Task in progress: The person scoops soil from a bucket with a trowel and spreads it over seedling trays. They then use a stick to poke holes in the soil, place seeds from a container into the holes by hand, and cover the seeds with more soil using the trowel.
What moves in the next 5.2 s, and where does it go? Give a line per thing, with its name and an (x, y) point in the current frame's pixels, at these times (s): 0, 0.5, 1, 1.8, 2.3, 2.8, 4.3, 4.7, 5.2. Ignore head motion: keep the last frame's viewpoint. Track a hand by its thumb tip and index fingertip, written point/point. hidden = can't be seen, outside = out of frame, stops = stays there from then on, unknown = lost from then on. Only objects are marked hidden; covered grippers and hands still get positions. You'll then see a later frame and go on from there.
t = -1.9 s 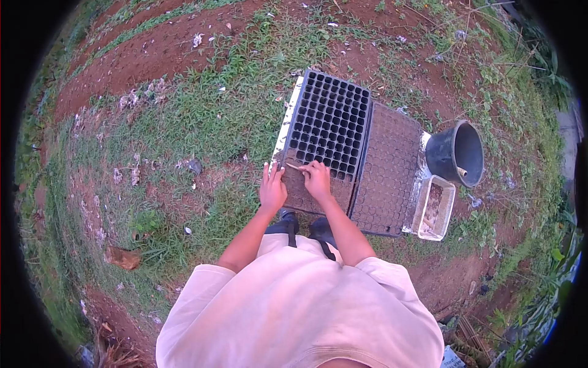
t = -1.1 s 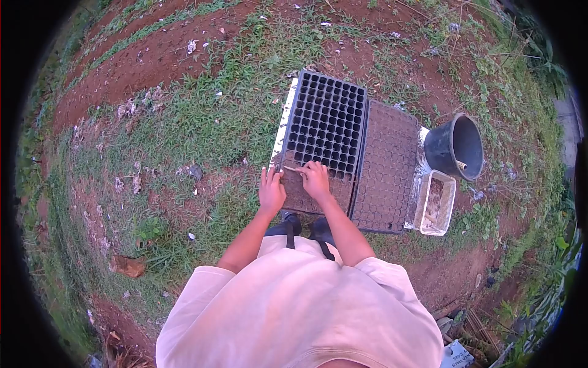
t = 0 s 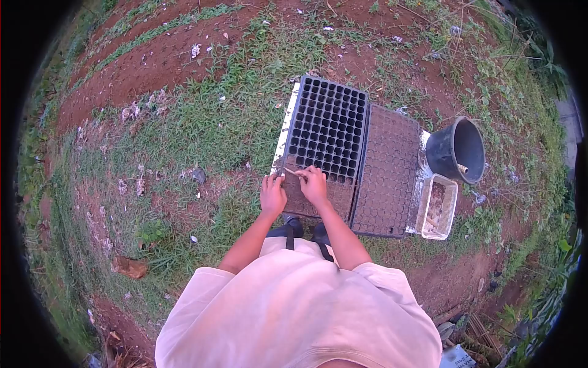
thin wooden stick: (298, 175) (301, 174) (309, 168) (312, 166) (313, 169) (301, 167) (306, 166) (303, 167) (301, 168)
left hand: (280, 188)/(282, 177) (280, 189)/(282, 177) (280, 187)/(281, 174) (284, 184)/(283, 165) (282, 183)/(284, 164) (282, 177)/(285, 167) stops
right hand: (302, 178)/(297, 175) (304, 179)/(301, 172) (311, 173)/(311, 168) (313, 173)/(312, 160) (311, 169)/(313, 164) (300, 171)/(297, 162) (300, 167)/(299, 158) stops

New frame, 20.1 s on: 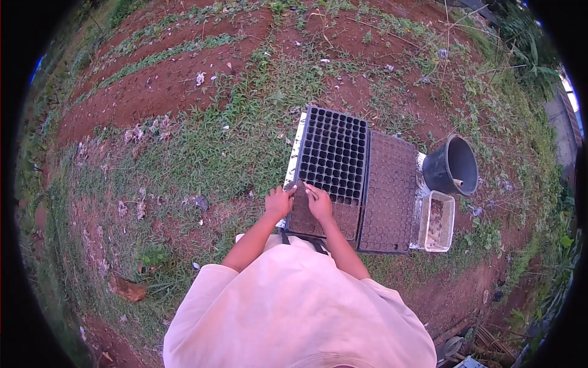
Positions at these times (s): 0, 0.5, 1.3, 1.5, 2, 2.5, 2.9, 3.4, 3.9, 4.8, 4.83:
thin wooden stick: (311, 191) (314, 190) (330, 203) (322, 198) (309, 192) (319, 195) (345, 203) (363, 212) (362, 217) stops
left hand: (291, 200)/(295, 188) (290, 200)/(295, 187) (302, 203)/(299, 183) (297, 204)/(294, 185) (291, 203)/(293, 186) (294, 202)/(294, 190) (313, 207)/(317, 196) (322, 209)/(328, 199) (339, 215)/(346, 206) (416, 230)/(421, 223) (418, 230)/(423, 222)
right hand: (307, 190)/(306, 184) (310, 190)/(309, 184) (328, 206)/(330, 195) (319, 201)/(319, 190) (307, 194)/(306, 184) (316, 200)/(316, 189) (337, 216)/(344, 202) (352, 216)/(365, 207) (367, 227)/(377, 221) (431, 240)/(435, 235) (431, 240)/(436, 235)

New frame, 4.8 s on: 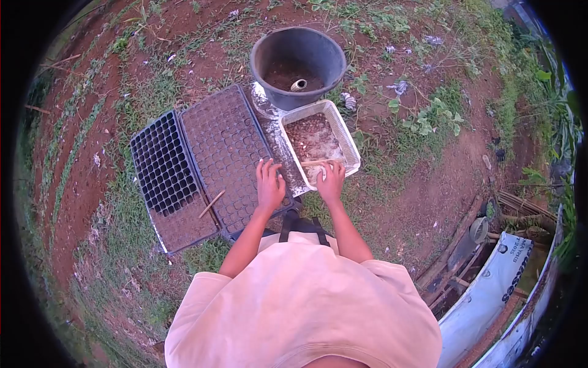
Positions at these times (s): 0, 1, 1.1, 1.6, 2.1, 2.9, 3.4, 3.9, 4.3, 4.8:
small seed: hidden hidden hidden hidden (310, 152) (205, 200) (158, 214) (152, 209) hidden hidden
left hand: (279, 177)/(279, 166) (303, 164)/(300, 153) unknown
right hand: (320, 173)/(323, 162) (321, 162)/(317, 153) (317, 162)/(313, 153) (312, 161)/(314, 154) (309, 156)/(313, 153) (207, 200)/(206, 197) (160, 215)/(158, 212) (154, 210)/(154, 207) (159, 216)/(152, 210) (162, 218)/(154, 208)

